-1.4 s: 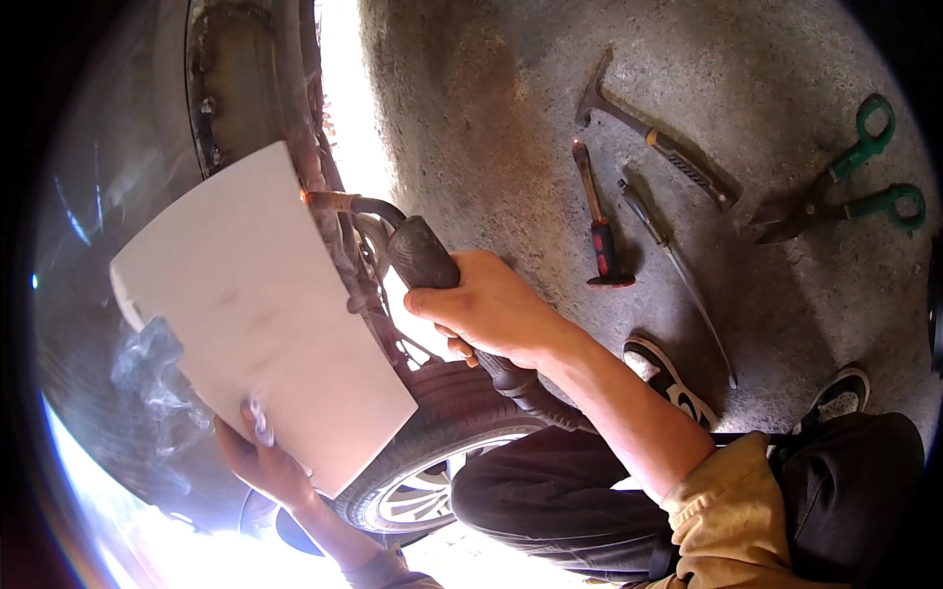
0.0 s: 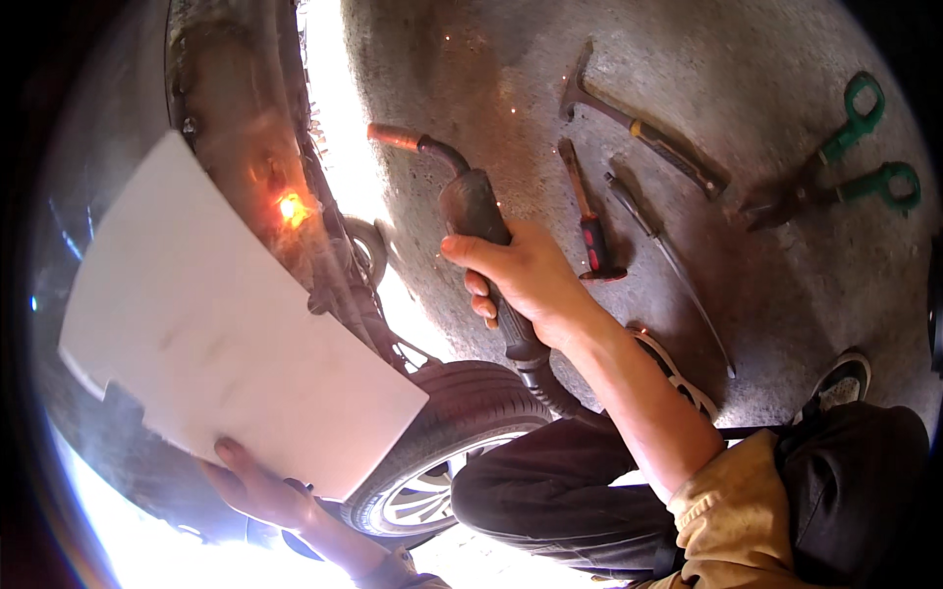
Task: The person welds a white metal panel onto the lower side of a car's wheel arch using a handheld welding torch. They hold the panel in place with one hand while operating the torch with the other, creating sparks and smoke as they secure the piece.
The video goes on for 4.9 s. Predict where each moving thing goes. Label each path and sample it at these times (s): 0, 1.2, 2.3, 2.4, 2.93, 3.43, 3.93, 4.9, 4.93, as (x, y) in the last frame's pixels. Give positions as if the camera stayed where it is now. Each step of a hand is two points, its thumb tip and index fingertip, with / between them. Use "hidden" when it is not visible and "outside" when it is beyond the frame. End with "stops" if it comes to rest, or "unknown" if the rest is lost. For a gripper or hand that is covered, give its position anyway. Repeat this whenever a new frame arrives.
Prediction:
white flat panel: (228, 327) (237, 344) (256, 331) (244, 335) (250, 334) (240, 341) stops
black welding torch with copper nozzle: (476, 221) (421, 259) stops
left hand: (213, 443)/(202, 422) (206, 440)/(203, 418) (228, 417)/(219, 404) (218, 423)/(212, 413) (222, 424)/(218, 410) (216, 425)/(211, 414) (222, 422)/(213, 409) (214, 428)/(206, 417) (215, 428)/(207, 416)
right hand: (447, 245)/(466, 268) (409, 297)/(432, 319) (401, 302)/(428, 321) stops

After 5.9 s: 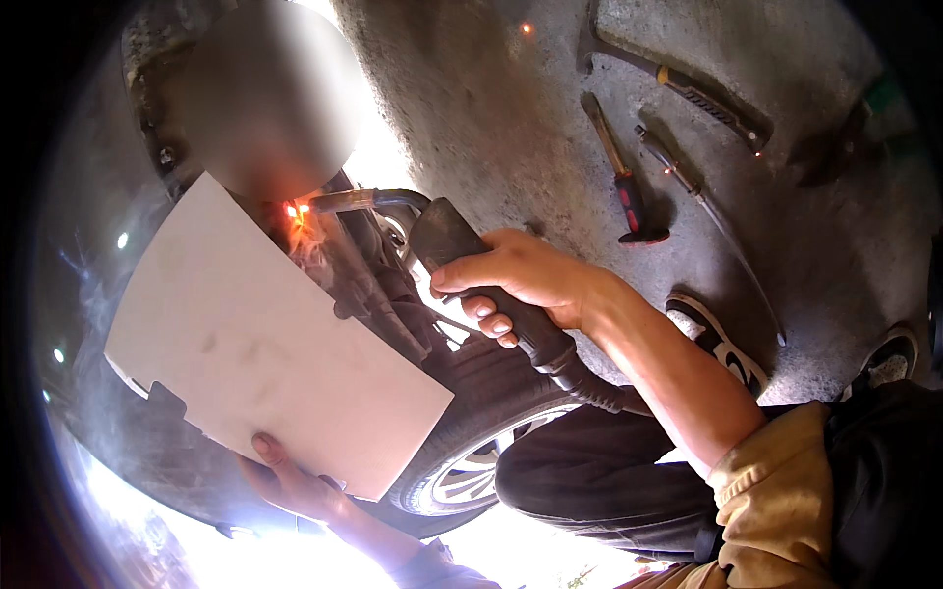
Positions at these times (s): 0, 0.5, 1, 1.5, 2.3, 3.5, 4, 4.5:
white flat panel: (265, 342) (266, 335) (294, 322) (259, 337) (292, 329) (268, 344) (260, 345) (337, 300)
black welding torch with copper nozzle: (454, 247) (440, 241) (444, 242) (443, 240) (440, 246) (444, 247) (449, 233) (543, 68)
left hand: (247, 437)/(238, 421) (253, 427)/(238, 410) (268, 397)/(254, 385) (240, 431)/(235, 416) (267, 406)/(257, 393) (250, 439)/(247, 422) (249, 452)/(242, 441) (320, 384)/(320, 389)
right hand: (433, 280)/(443, 295) (423, 274)/(437, 291) (426, 273)/(439, 291) (426, 275)/(436, 292) (429, 285)/(448, 290) (433, 283)/(443, 298) (433, 272)/(447, 280) (504, 101)/(527, 117)

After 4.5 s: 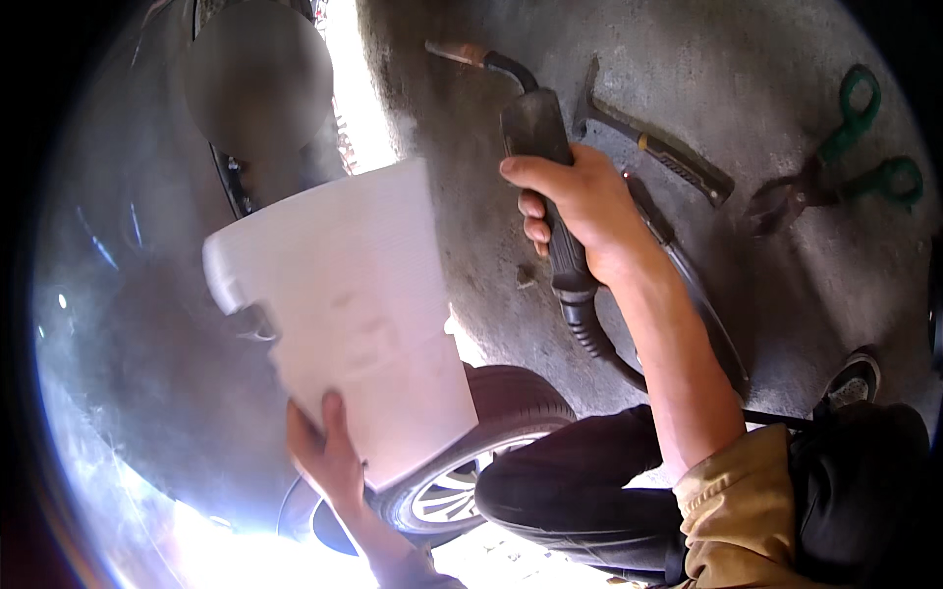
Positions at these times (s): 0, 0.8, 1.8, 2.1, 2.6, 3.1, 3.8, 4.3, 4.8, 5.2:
white flat panel: (354, 312) (447, 274) (445, 358) (432, 355) (433, 338) (458, 329) (560, 179) (573, 148) (561, 356) (538, 418)
black welding torch with copper nozzle: (538, 144) (616, 55) outside outside hidden outside outside outside outside (446, 161)
left hand: (331, 381)/(328, 388) (396, 335)/(393, 339) (439, 342)/(431, 344) (430, 347)/(420, 338) (442, 334)/(439, 330) (433, 316)/(433, 318) (554, 219)/(544, 228) (557, 199)/(551, 192) (527, 406)/(521, 402) (522, 452)/(516, 445)
right hand: (507, 169)/(523, 181) (552, 69)/(560, 83) outside outside outside outside outside outside (457, 28)/(483, 29) (455, 196)/(474, 204)

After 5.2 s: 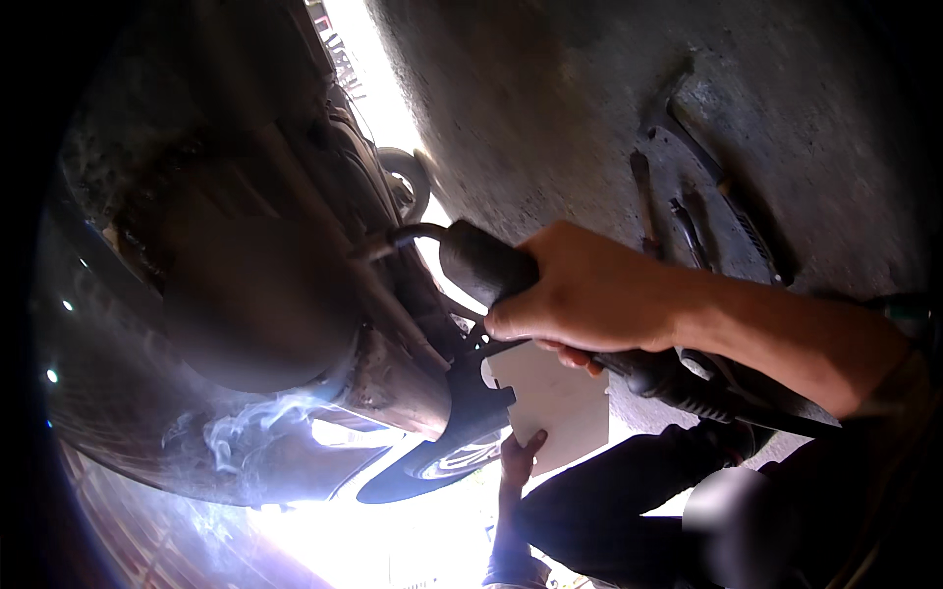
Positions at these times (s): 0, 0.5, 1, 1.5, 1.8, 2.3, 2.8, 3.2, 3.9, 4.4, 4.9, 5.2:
white flat panel: (557, 401) (546, 397) (549, 413) (538, 411) (531, 405) (543, 425) (495, 397) (492, 370) (429, 338) (333, 370) (316, 406) (325, 412)
black welding torch with copper nozzle: (494, 269) (445, 294) (457, 339) (437, 325) (436, 319) (438, 356) (495, 300) (534, 260) (478, 77) (620, 312) (489, 349) (473, 341)
left hand: (541, 434)/(536, 422) (530, 410)/(529, 402) (526, 410)/(522, 397) (527, 428)/(520, 415) (525, 430)/(517, 417) (524, 434)/(517, 423) (490, 430)/(476, 419) (476, 399)/(469, 391) (457, 426)/(447, 408) (335, 462)/(330, 444) (335, 485)/(312, 465) (346, 483)/(327, 465)
right hand: (511, 337)/(533, 346) (481, 347)/(517, 355) (491, 367)/(511, 350) (483, 366)/(511, 366) (481, 371)/(517, 386) (498, 390)/(524, 398) (536, 342)/(571, 358) (539, 317)/(582, 325) (546, 173)/(613, 144) (572, 332)/(598, 344) (461, 391)/(486, 401) (450, 387)/(478, 397)

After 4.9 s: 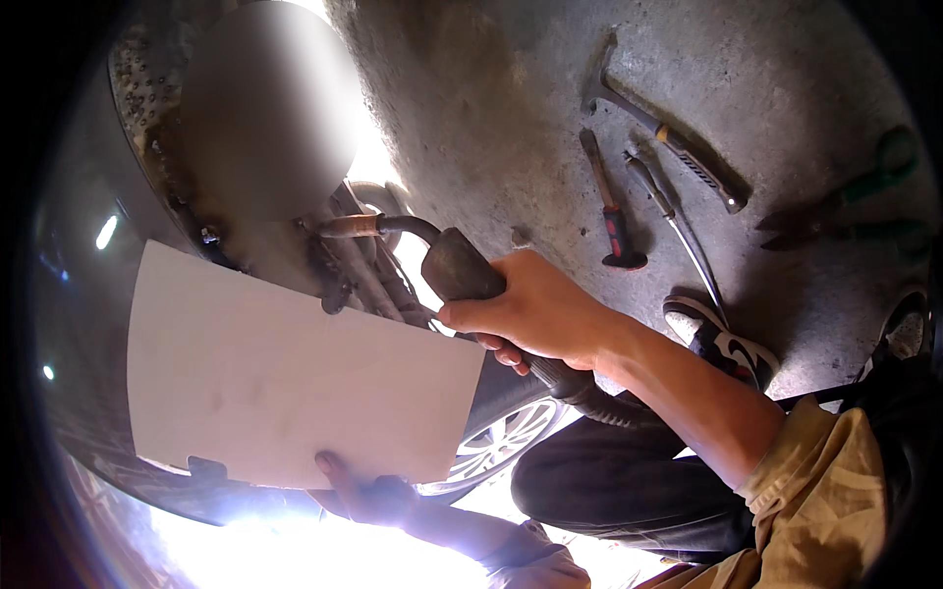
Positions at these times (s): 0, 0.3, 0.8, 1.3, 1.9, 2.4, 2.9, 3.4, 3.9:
white flat panel: (295, 375) (304, 382) (304, 371) (307, 372) (327, 343) (307, 378) (311, 354) (321, 347) (326, 342)
black welding torch with copper nozzle: (467, 275) (451, 267) (448, 260) (449, 268) (454, 259) (447, 267) stops
left hand: (312, 457)/(291, 449) (324, 456)/(306, 449) (331, 449)/(309, 440) (331, 455)/(309, 442) (356, 433)/(329, 425) (337, 463)/(311, 448) (349, 445)/(322, 432) (361, 436)/(330, 422) (363, 429)/(336, 419)

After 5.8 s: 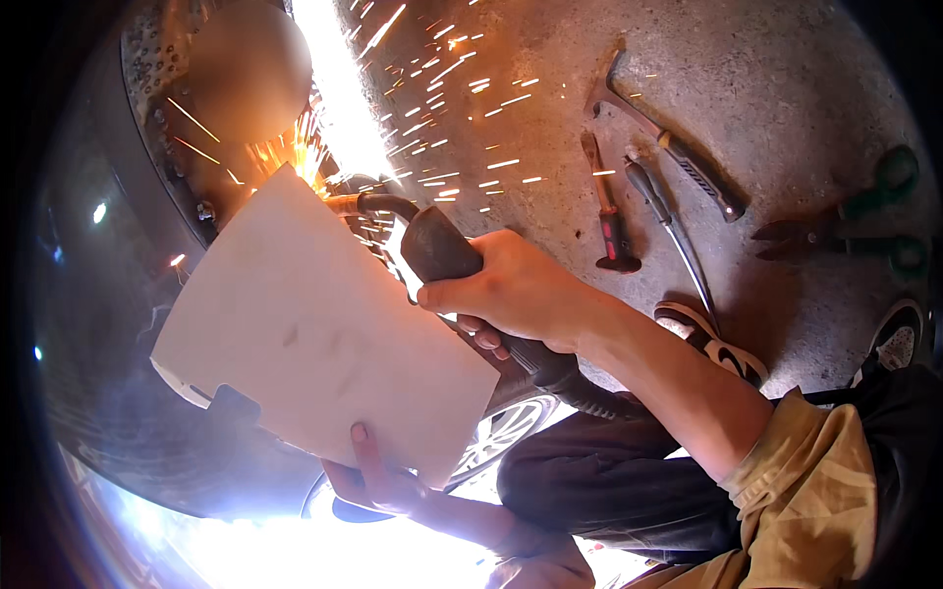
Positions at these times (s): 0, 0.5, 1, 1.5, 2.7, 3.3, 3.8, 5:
white flat panel: (324, 336) (307, 356) (311, 363) (321, 345) (315, 350) (320, 346) (332, 340) (332, 340)
left hand: (350, 428)/(324, 410) (337, 448)/(310, 428) (339, 452)/(313, 434) (355, 433)/(328, 419) (351, 442)/(324, 425) (349, 438)/(327, 416) (362, 428)/(337, 413) (360, 429)/(332, 408)
right hand: (422, 303)/(447, 311) (440, 301)/(459, 313) (425, 308)/(449, 321) (430, 303)/(452, 313) (425, 296)/(454, 311) (440, 295)/(459, 309) (432, 302)/(453, 311) (433, 303)/(450, 316)

